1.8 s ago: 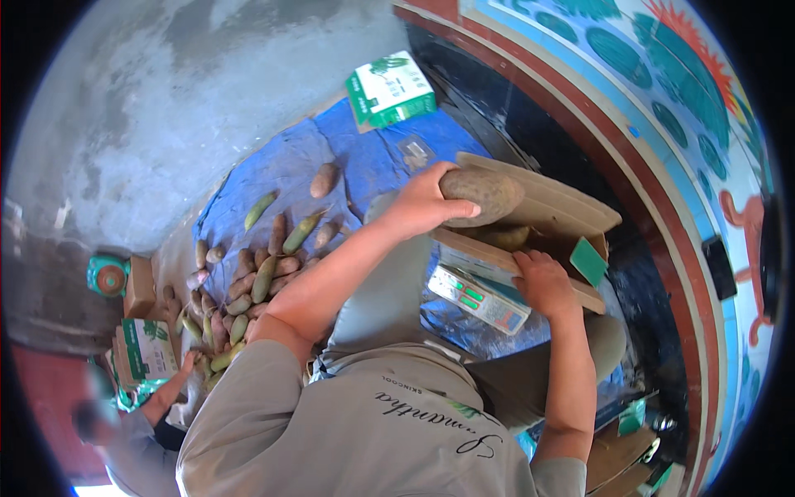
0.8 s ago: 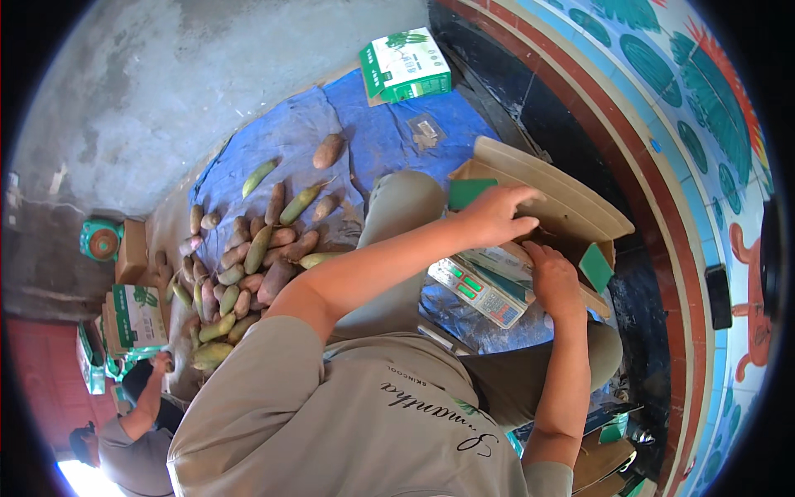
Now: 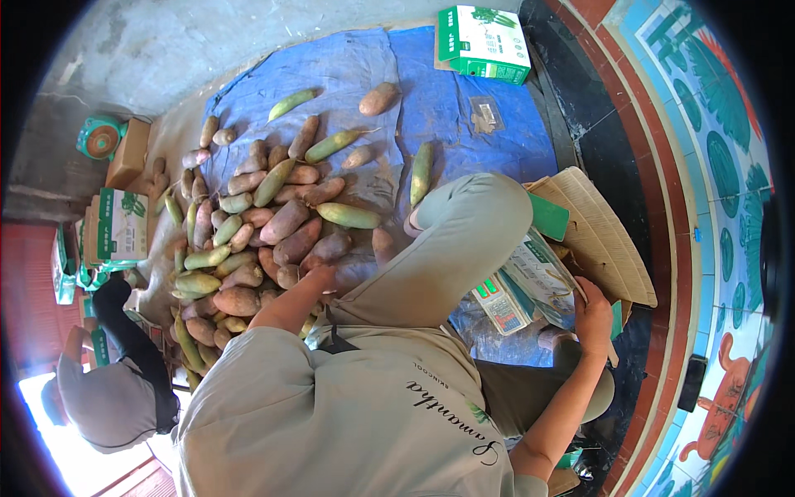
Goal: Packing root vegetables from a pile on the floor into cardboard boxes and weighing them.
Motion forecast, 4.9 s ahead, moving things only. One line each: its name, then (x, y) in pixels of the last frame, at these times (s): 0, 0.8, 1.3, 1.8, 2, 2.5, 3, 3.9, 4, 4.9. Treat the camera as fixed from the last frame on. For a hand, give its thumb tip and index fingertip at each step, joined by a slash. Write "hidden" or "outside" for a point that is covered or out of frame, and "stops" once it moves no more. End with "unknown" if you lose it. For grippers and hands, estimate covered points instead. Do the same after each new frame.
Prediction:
long brown radish: hidden hidden hidden hidden (371, 164) (556, 196) (551, 239) hidden hidden hidden
left hand: (336, 286)/(335, 277) (337, 318)/(349, 304) (357, 295)/(367, 278) (365, 233)/(345, 199) (376, 182)/(348, 152) (557, 220)/(566, 164) (540, 176)/(549, 146) (336, 240)/(333, 238) (341, 242)/(338, 237) (323, 270)/(320, 259)
right hand: (580, 296)/(583, 278) (588, 292)/(592, 277) (576, 291)/(581, 281) (565, 285)/(570, 279) (564, 286)/(568, 280) (558, 279)/(563, 275) (564, 282)/(560, 273) (582, 296)/(594, 284) (600, 301)/(610, 293) (630, 308)/(624, 307)

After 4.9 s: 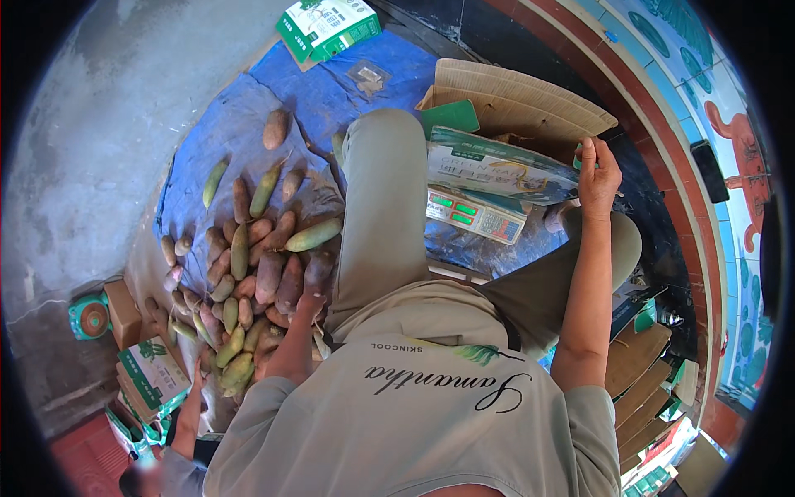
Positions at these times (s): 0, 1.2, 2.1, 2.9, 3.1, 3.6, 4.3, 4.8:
large reddish-brown radish: hidden hidden hidden hidden (279, 268) (275, 242) (364, 87) (497, 149)
green radish with thin root: hidden hidden (307, 320) (319, 254) stops
left hand: (326, 298)/(319, 292) (336, 331)/(312, 311) (305, 300)/(290, 292) (277, 282)/(270, 281) (282, 276)/(275, 281) (265, 256)/(251, 258) (366, 104)/(348, 58) (479, 113)/(474, 71)
right hand: (588, 140)/(585, 143) (580, 142)/(578, 144) (579, 142)/(578, 147) (577, 140)/(574, 145) (579, 144)/(577, 148) (575, 142)/(574, 148) (548, 169)/(554, 170) (549, 166)/(555, 169)

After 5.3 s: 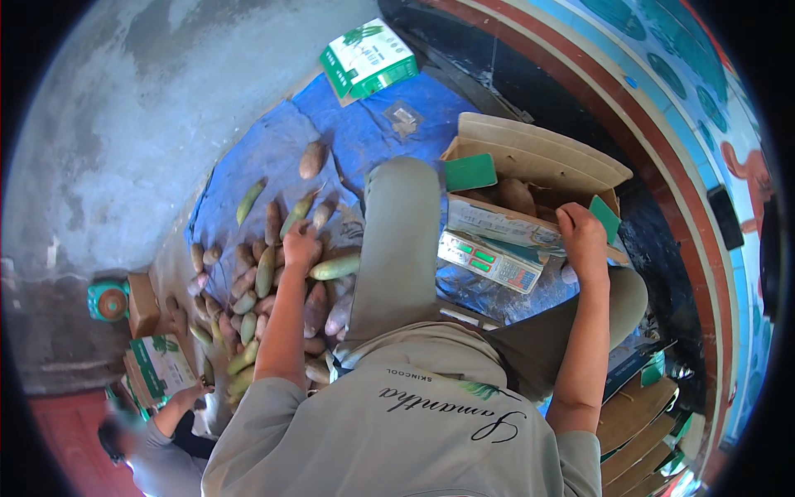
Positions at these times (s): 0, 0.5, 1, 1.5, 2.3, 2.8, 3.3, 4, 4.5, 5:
green radish with thin root: (337, 283) (337, 283) (337, 283) (337, 283) (356, 295) (322, 179) (533, 166) (538, 187) stops
left hand: (314, 227)/(311, 222) (338, 321)/(330, 311) (377, 301)/(367, 286) (386, 288)/(377, 275) (356, 282)/(358, 293) (262, 196)/(286, 197) (475, 117)/(495, 137) (401, 132)/(412, 129) (321, 233)/(321, 232) (334, 259)/(331, 257)
right hand: (564, 213)/(567, 214) (581, 204)/(578, 204) (587, 198)/(584, 201) (589, 203)/(583, 206) (575, 211)/(575, 212) (562, 223)/(565, 226) (574, 221)/(576, 226) (571, 218)/(574, 221) (577, 215)/(578, 217) (622, 212)/(621, 209)

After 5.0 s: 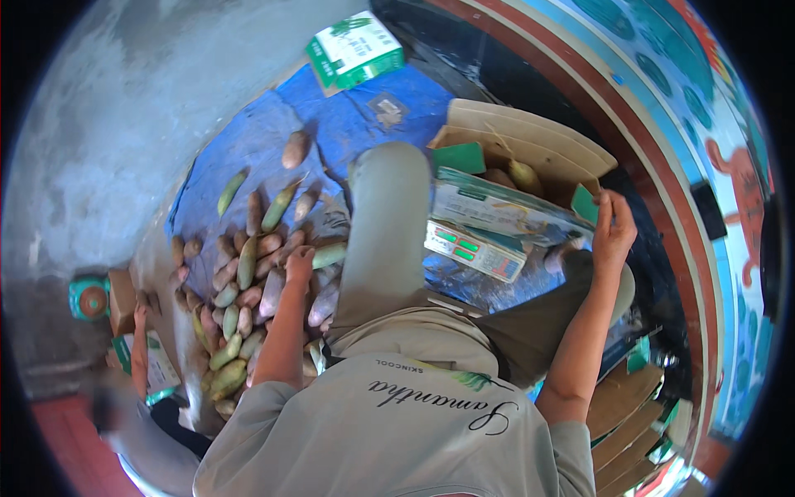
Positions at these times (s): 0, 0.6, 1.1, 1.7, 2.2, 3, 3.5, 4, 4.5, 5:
pair of empty green-and-white boxes: hidden (627, 441) (627, 441) (627, 441) (620, 437) (650, 434) (766, 269) (533, 10) (419, 50) (428, 67)
left hand: (315, 250)/(311, 248) (296, 223)/(300, 220) (298, 221)/(301, 218) (307, 213)/(309, 214) (283, 181)/(286, 177) (395, 79)/(407, 71) (456, 94)/(462, 93) (394, 87)/(372, 87) (397, 92)/(372, 88) (409, 95)/(395, 90)
right hand: (606, 197)/(605, 194) (604, 295)/(600, 299) (554, 338)/(555, 340) (634, 434)/(646, 441) (608, 438)/(607, 443) (664, 482)/(663, 491) unknown

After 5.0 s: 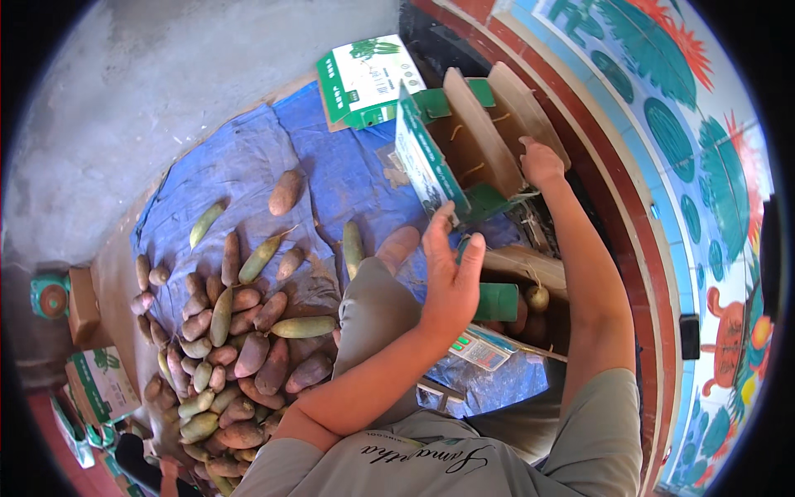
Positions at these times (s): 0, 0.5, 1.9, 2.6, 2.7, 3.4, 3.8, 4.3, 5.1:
pair of empty green-and-white boxes: (472, 147) (494, 141) stops
left hand: (478, 239)/(454, 210) (490, 239)/(470, 213) (458, 236)/(439, 212) (452, 221)/(431, 201) (450, 219)/(429, 199) (459, 234)/(443, 217) (461, 240)/(450, 223) (465, 253)/(453, 235) (461, 249)/(450, 232)
right hand: (530, 155)/(528, 145) (652, 379)/(653, 377) outside outside outside outside outside outside outside

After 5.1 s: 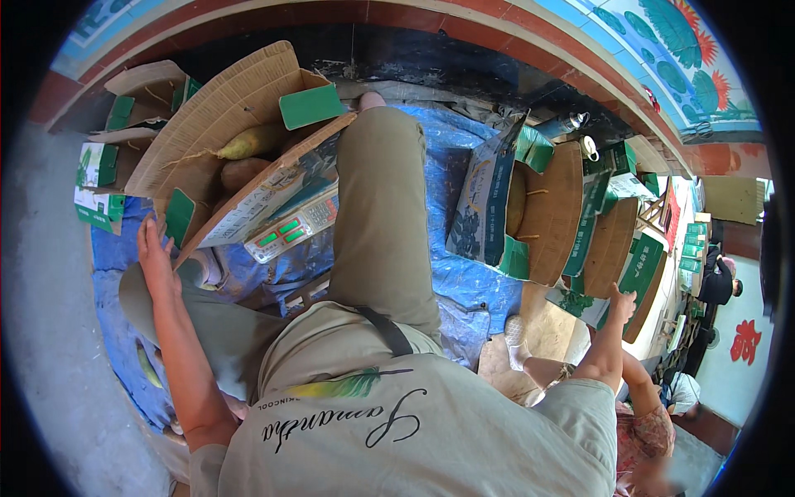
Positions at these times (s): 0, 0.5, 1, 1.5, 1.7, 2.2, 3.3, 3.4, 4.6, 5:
slender green radish: hidden hidden (193, 280) (193, 280) (193, 280) (193, 280) (193, 280) (193, 280) (213, 265) (208, 319)
empty green-and-white box: (599, 236) (599, 236) (586, 241) (601, 230) (642, 200) hidden (143, 215) stops
empty green-and-white box: (627, 283) (627, 269) (625, 264) (644, 244) (706, 223) hidden (103, 243) (105, 243) (119, 247) (120, 254)
left hand: (150, 222)/(152, 215) (150, 225)/(152, 218) (172, 208)/(173, 206) (186, 200)/(183, 196) (189, 196)/(184, 192) (129, 246)/(72, 225) (181, 303)/(169, 314) (189, 300)/(177, 310) (229, 273)/(228, 283) (215, 328)/(216, 335)
right hand: (614, 285)/(638, 292) (603, 248)/(634, 244) (606, 252)/(611, 253) (612, 189)/(610, 187) (611, 167)/(608, 163) outside (86, 207)/(86, 198) (89, 207)/(90, 198) (110, 211)/(106, 201) (113, 222)/(105, 207)

